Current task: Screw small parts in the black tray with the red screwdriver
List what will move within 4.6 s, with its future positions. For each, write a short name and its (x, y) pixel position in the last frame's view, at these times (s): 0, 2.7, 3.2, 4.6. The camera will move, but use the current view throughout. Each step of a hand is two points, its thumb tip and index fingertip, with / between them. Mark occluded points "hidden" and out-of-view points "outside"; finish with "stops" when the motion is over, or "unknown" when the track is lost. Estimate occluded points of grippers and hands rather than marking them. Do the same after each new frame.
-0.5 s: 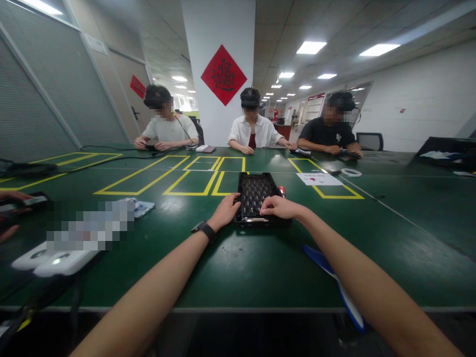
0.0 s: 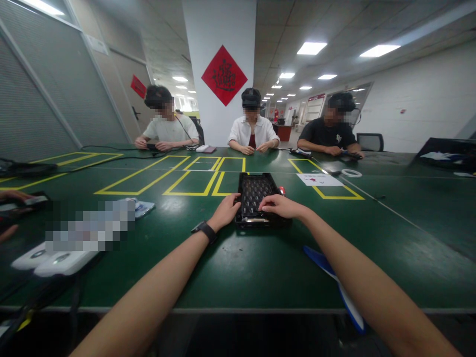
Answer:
red and black screwdriver: (283, 191) (289, 187) (283, 174) (282, 173)
left hand: (239, 202)/(241, 194) (234, 204)/(238, 193) (268, 204)/(264, 204) (267, 208)/(265, 209)
right hand: (263, 211)/(260, 212) (278, 182)/(284, 187) (281, 175)/(276, 178) (278, 184)/(271, 180)

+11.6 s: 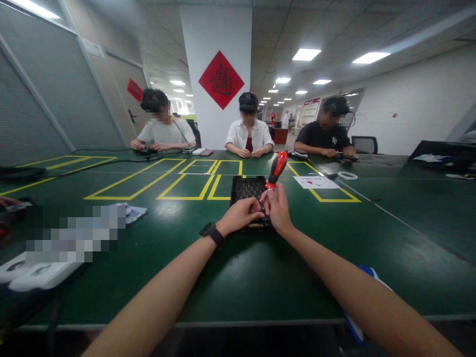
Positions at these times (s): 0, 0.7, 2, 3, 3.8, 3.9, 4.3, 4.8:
red and black screwdriver: (274, 176) (274, 176) (276, 177) (275, 178) (288, 177) (287, 183) (280, 189) (290, 186)
left hand: (263, 215)/(260, 213) (264, 215)/(259, 213) (262, 215)/(258, 215) (262, 214)/(257, 214) (249, 204)/(259, 195) (244, 204)/(255, 193) (244, 206)/(253, 200) (252, 209)/(255, 202)
right hand: (271, 190)/(268, 185) (269, 190)/(265, 185) (270, 189)/(265, 184) (271, 189)/(267, 184) (276, 185)/(273, 182) (274, 185)/(272, 185) (269, 193)/(268, 189) (284, 183)/(282, 186)

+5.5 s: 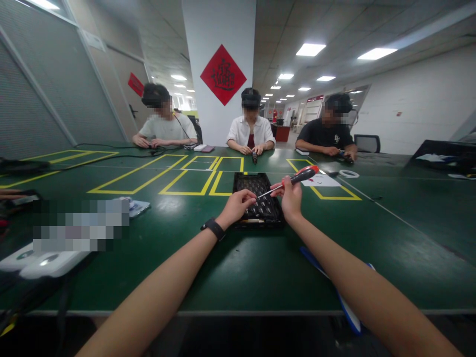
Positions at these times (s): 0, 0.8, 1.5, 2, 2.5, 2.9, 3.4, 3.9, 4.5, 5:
red and black screwdriver: (293, 179) (294, 179) (293, 178) (294, 177) (292, 179) (296, 176) (286, 179) (283, 179) (284, 179) (295, 184)
left hand: (256, 200)/(257, 199) (254, 196)/(257, 196) (255, 197)/(256, 199) (254, 195)/(258, 197) (253, 201)/(259, 193) (253, 199)/(259, 194) (263, 201)/(264, 213) (262, 201)/(263, 216) (261, 200)/(262, 218) (264, 204)/(266, 216)
right hand: (289, 177)/(285, 181) (288, 176)/(284, 180) (289, 176)/(285, 180) (285, 178)/(284, 177) (286, 178)/(284, 178) (288, 178)/(285, 180) (280, 181)/(278, 181) (277, 182)/(276, 184) (278, 181)/(277, 184) (291, 180)/(288, 186)

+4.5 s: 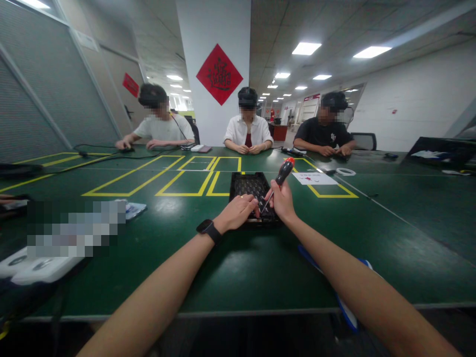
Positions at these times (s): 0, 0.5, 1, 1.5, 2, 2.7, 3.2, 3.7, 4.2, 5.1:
red and black screwdriver: (280, 178) (292, 183) (292, 185) (285, 191) (281, 173) (271, 171) (267, 172) (263, 170) stops
left hand: (258, 200)/(259, 218) (261, 204)/(263, 216) (260, 203)/(264, 214) (252, 198)/(255, 203) (263, 210)/(259, 209) (258, 207)/(258, 210) (260, 209)/(258, 210) (258, 208)/(257, 208) (255, 206)/(259, 210) (259, 206)/(258, 207)
right hand: (275, 181)/(273, 183) (288, 180)/(285, 185) (287, 182)/(285, 187) (288, 183)/(282, 190) (272, 179)/(270, 179) (265, 184)/(257, 183) (263, 186)/(254, 188) (261, 188)/(257, 190) (261, 188)/(254, 189) (258, 189)/(259, 190)

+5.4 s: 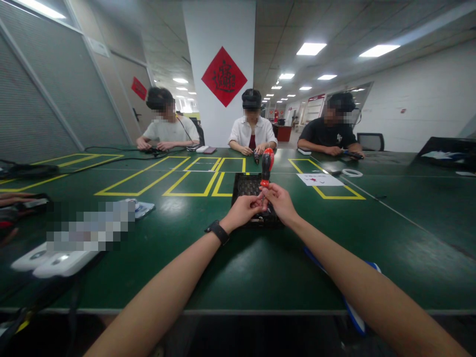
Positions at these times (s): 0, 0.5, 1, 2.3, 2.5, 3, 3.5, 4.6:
red and black screwdriver: (266, 174) (264, 174) (267, 175) (269, 174) (269, 174) (265, 174) (270, 174) (276, 175)
right hand: (265, 190)/(261, 190) (264, 191)/(260, 192) (265, 191)/(259, 190) (264, 193)/(264, 188) (265, 191)/(262, 187) (264, 194)/(264, 189) (273, 183)/(264, 181) (272, 185)/(274, 182)

